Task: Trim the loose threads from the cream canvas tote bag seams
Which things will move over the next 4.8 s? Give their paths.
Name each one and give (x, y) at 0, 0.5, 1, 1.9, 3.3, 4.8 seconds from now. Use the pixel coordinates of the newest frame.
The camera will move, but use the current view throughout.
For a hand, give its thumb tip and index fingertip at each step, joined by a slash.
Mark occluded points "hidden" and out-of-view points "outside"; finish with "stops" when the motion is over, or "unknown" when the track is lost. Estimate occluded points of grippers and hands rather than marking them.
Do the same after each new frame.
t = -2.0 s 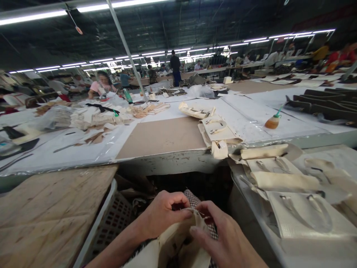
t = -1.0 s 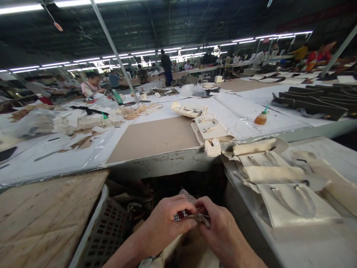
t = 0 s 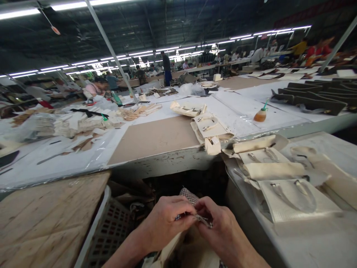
cream tote bag: (184, 249) (185, 250) (184, 258) (182, 258) (190, 249) outside
left hand: (194, 217)/(197, 224) (191, 219)/(194, 225) (193, 227)/(195, 230) (190, 230)/(192, 232) (178, 257)/(180, 247) (204, 225)/(201, 235)
right hand: (200, 222)/(193, 214) (200, 227)/(193, 226) (200, 232)/(199, 251) (195, 232)/(206, 253) (202, 242)/(195, 224) (217, 254)/outside

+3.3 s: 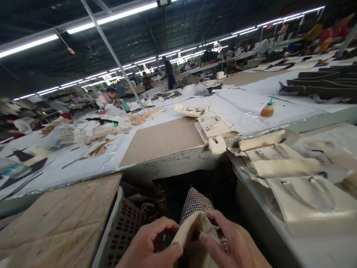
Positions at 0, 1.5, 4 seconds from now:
cream tote bag: (194, 243) (198, 266) (197, 245)
left hand: (182, 249)/(185, 240) (207, 220)/(204, 229) (177, 251)/(188, 237)
right hand: (205, 237)/(200, 219) (220, 248)/(217, 264) (207, 239)/(213, 241)

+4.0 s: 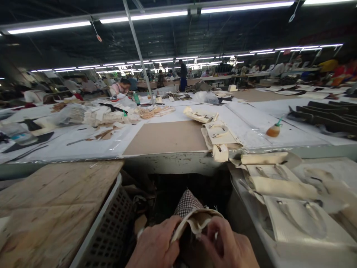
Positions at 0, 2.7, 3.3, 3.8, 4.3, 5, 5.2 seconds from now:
cream tote bag: (192, 238) (188, 226) (188, 229) (192, 231) stops
left hand: (173, 240)/(183, 231) (181, 233)/(184, 210) (182, 203)/(191, 209) (187, 208)/(195, 212) (186, 206)/(188, 215) (189, 205)/(190, 214) (189, 205)/(190, 214)
right hand: (204, 233)/(209, 237) (198, 206)/(198, 212) (203, 204)/(198, 210) (204, 203)/(201, 210) (200, 204)/(199, 211) (206, 209)/(204, 215) (207, 206)/(204, 212)

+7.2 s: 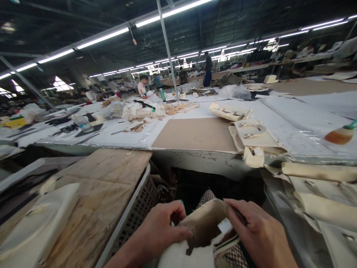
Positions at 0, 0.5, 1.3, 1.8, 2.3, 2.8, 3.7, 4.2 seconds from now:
cream tote bag: (198, 238) (204, 237) (220, 232) (225, 231) (227, 232) (226, 237) (221, 238) (221, 242)
left hand: (187, 234)/(183, 227) (193, 221)/(187, 226) (202, 213)/(208, 213) (208, 212)/(212, 217) (209, 213)/(212, 217) (210, 213)/(212, 217) (210, 215)/(210, 217) (209, 216)/(209, 218)
right hand: (231, 209)/(225, 203) (236, 212)/(228, 207) (239, 216)/(236, 213) (246, 215)/(241, 210) (249, 214)/(242, 217) (245, 225)/(238, 230) (233, 211)/(230, 216) (230, 231)/(228, 240)

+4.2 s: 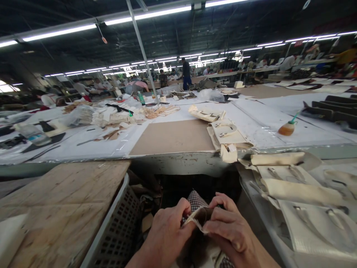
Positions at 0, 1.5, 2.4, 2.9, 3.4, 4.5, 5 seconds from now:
cream tote bag: (201, 244) (207, 245) (207, 234) (208, 238) (207, 236) (208, 236) (194, 226)
left hand: (190, 220)/(189, 223) (197, 220)/(196, 231) (201, 206)/(207, 207) (201, 210)/(202, 221) (199, 208)/(200, 220) (205, 207)/(208, 215) (193, 178)/(190, 191)
right hand: (208, 231)/(207, 240) (215, 211)/(210, 213) (220, 214)/(214, 211) (220, 220)/(216, 222) (221, 212)/(218, 218) (221, 210)/(217, 216) (228, 197)/(221, 195)

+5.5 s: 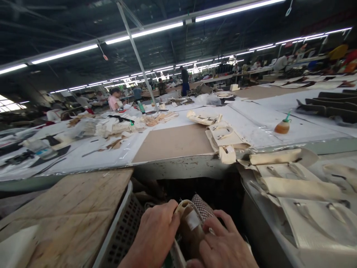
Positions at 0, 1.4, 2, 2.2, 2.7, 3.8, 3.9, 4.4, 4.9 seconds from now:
cream tote bag: (189, 237) (193, 244) (192, 247) (194, 244) (196, 238) (190, 239) stops
left hand: (174, 211)/(176, 222) (176, 216)/(178, 219) (192, 220)/(189, 225) (196, 214)/(193, 220) (198, 203)/(196, 211) (188, 208)/(192, 215) (188, 207)/(192, 214) (187, 206)/(189, 215) (188, 207)/(190, 216)
right hand: (191, 252)/(205, 258) (212, 236)/(203, 228) (210, 236)/(203, 228) (207, 231)/(203, 220) (206, 226)/(204, 225) (204, 223)/(197, 221) (204, 224)/(196, 220) (200, 219)/(196, 213) (201, 212)/(196, 215)

